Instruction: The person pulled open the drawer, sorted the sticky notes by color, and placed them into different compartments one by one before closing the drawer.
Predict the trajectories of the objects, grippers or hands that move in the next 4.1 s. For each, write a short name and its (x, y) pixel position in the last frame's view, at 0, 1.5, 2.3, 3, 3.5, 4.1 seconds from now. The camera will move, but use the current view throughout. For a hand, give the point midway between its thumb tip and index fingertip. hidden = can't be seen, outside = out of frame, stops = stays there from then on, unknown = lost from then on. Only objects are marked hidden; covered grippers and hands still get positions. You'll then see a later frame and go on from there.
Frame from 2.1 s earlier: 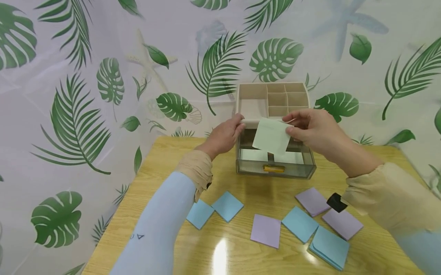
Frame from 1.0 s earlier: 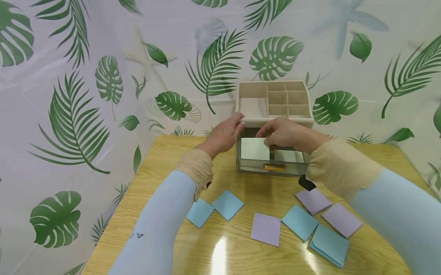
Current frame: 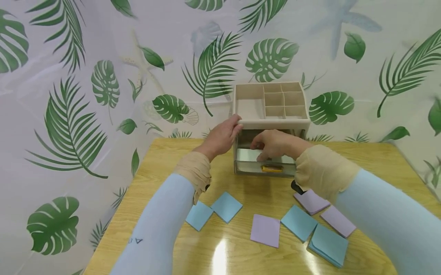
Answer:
pale green sticky note pad: hidden (390, 214) (387, 211) (376, 205) (365, 200) (364, 200)
right hand: (259, 153) (372, 180) (381, 208) (374, 202) (363, 195) (365, 195)

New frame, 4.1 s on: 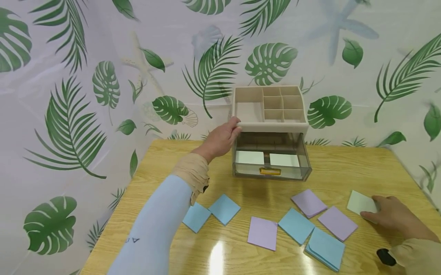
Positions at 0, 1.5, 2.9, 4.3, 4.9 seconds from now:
pale green sticky note pad: (361, 203) (363, 183) (291, 143) (282, 158) (291, 155)
right hand: (362, 198) (367, 167) (294, 128) (279, 149) (286, 146)

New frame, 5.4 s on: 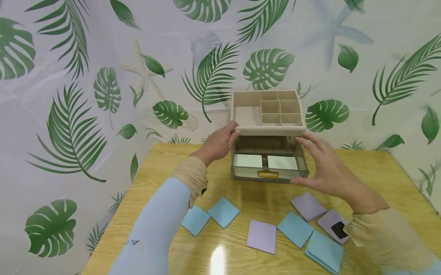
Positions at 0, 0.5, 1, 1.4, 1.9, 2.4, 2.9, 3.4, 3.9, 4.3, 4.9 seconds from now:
translucent gray drawer with yellow handle: (268, 167) (268, 167) (268, 167) (270, 165) (270, 164) (266, 158) (265, 150) (264, 141) stops
left hand: (245, 132) (244, 132) (246, 128) (240, 149) (242, 170) (238, 159) (239, 151) (240, 139) (240, 139) (239, 152) (263, 160)
right hand: (294, 159) (299, 150) (299, 147) (302, 148) (307, 171) (302, 165) (301, 154) (297, 137) (297, 136) (302, 116) (290, 103)

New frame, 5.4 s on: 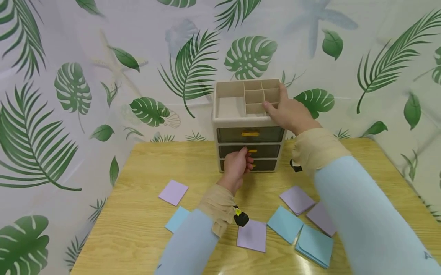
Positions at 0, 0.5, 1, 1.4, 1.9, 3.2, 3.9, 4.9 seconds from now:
translucent gray drawer with yellow handle: (251, 151) (251, 153) (251, 162) (253, 172) stops
blue sticky note pad: (211, 216) (211, 216) (211, 216) (211, 216) (211, 216) (211, 216) (218, 215) (221, 214)
left hand: (253, 150) (253, 153) (255, 165) (256, 178) (256, 183) (244, 196) (214, 201) (216, 204)

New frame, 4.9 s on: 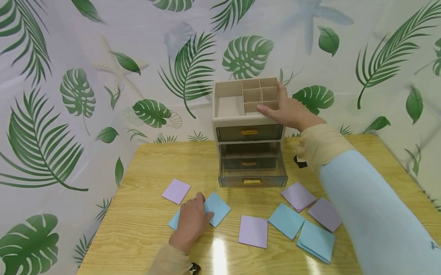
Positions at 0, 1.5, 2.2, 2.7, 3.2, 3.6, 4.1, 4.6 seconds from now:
blue sticky note pad: (217, 209) (226, 161) (239, 164) (240, 167) stops
left hand: (217, 202) (224, 150) (239, 153) (241, 158) (239, 160) (239, 159) (239, 161) (243, 160)

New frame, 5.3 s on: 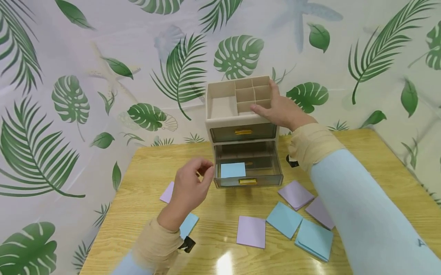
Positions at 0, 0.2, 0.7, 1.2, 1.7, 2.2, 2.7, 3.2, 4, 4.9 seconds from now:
blue sticky note pad: (188, 225) (188, 225) (183, 223) (183, 224) (184, 223) (183, 221) (183, 221) (184, 210) (209, 184) (235, 166)
left hand: (221, 166) (207, 180) (184, 207) (190, 218) (192, 219) (192, 217) (190, 206) (191, 194) (217, 167) (234, 151)
right hand: (264, 97) (264, 97) (263, 96) (264, 97) (263, 96) (264, 96) (264, 96) (264, 96) (264, 96) (279, 158)

